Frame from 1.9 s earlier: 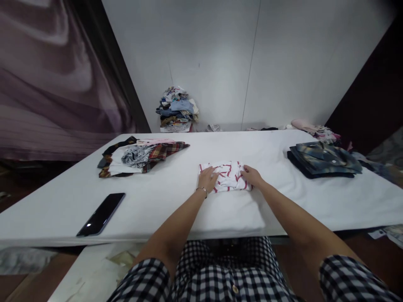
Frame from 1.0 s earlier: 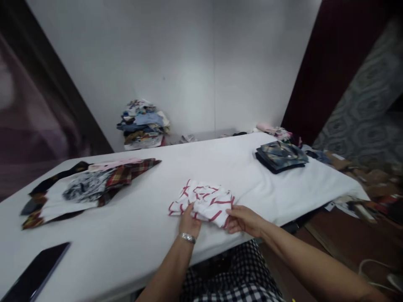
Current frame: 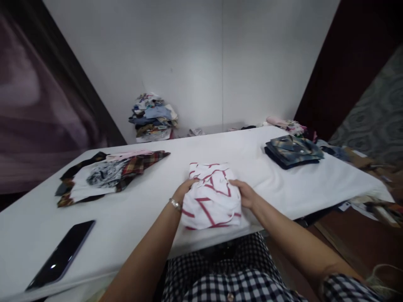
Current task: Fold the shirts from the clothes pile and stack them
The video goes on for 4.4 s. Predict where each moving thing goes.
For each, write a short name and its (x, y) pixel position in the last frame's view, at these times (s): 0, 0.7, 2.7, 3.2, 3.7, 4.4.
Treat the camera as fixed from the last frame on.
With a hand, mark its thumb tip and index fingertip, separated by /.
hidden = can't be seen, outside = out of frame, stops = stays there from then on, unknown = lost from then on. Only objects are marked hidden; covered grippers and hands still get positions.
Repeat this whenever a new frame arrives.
white shirt with red stripes: (211, 196) (205, 181) (292, 141) (291, 142) (290, 143) (289, 147)
left hand: (199, 180)/(199, 179) (203, 187)/(205, 187) unknown
right hand: (229, 181)/(221, 179) (218, 184)/(215, 188) (303, 145)/(315, 141) (307, 140)/(314, 133) (290, 145)/(297, 142) (267, 164)/(264, 162)

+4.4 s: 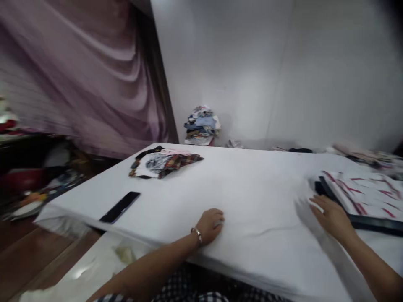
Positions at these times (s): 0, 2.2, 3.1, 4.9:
pink dotted shirt: (174, 152) (194, 141) (213, 178) (221, 183)
left hand: (220, 225)/(224, 222) (175, 125)/(180, 126) (203, 199)/(197, 181) (190, 139)/(189, 137)
right hand: (311, 205)/(308, 201) (239, 233)/(236, 221) (220, 174)/(220, 174) (275, 149)/(272, 152)

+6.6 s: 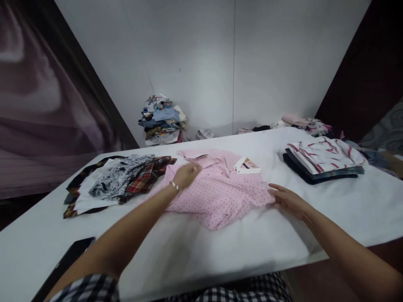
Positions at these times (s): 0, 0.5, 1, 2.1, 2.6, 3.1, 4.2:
pink dotted shirt: (217, 186) (205, 181) (209, 195) (234, 183) (235, 182) (221, 183) (221, 182)
left hand: (201, 166)/(201, 169) (214, 217)/(214, 216) (163, 194)/(164, 197) (204, 190)/(205, 191) (207, 183)/(201, 180) (167, 156)/(164, 157) (204, 175)/(204, 179)
right hand: (269, 192)/(267, 185) (263, 168)/(267, 156) (255, 203)/(253, 189) (281, 166)/(282, 162) (239, 220)/(228, 207) (241, 220)/(231, 213) (245, 200)/(238, 197)

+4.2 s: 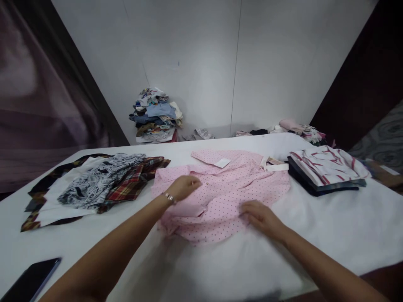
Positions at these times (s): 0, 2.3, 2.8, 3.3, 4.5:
pink dotted shirt: (220, 193) (226, 210) (222, 212) (219, 215) (217, 215)
left hand: (202, 183)/(201, 187) (176, 275)/(177, 276) (157, 227)/(158, 237) (159, 264)/(147, 248) (171, 276)/(176, 264)
right hand: (248, 215)/(239, 211) (338, 180)/(330, 177) unknown

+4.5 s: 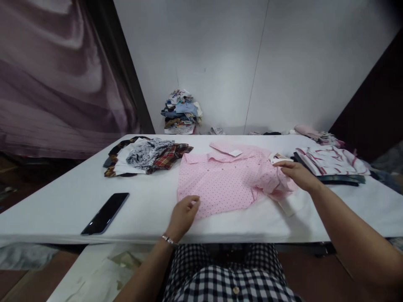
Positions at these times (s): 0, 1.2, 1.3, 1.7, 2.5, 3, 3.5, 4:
pink dotted shirt: (230, 180) (236, 179) (237, 180) (237, 182) (239, 179) (236, 180) (235, 182) (245, 172)
left hand: (200, 203)/(202, 201) (315, 202)/(315, 204) (328, 216)/(328, 213) (244, 213)/(246, 204) (283, 217)/(278, 209) (302, 231)/(298, 218) (285, 208)/(289, 203) (236, 178)/(246, 175)
right hand: (278, 171)/(273, 168) (293, 205)/(298, 189) (311, 199)/(307, 188) (396, 221)/(381, 210) (288, 212)/(283, 190) (296, 189)/(293, 189) (322, 207)/(316, 202) (306, 199)/(302, 185)

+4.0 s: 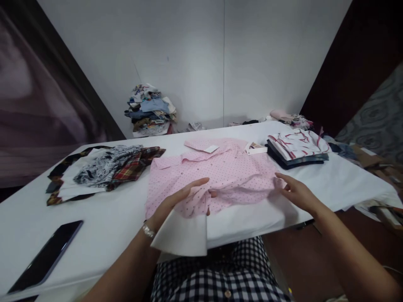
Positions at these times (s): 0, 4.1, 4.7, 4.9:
pink dotted shirt: (213, 174) (212, 168) (207, 171) (205, 172)
left hand: (192, 190)/(209, 181) (152, 191)/(149, 201) (151, 190)/(150, 199) (152, 190)/(151, 198)
right hand: (277, 189)/(273, 176) (261, 159)/(265, 161) (260, 159)/(263, 161) (263, 157)/(266, 157)

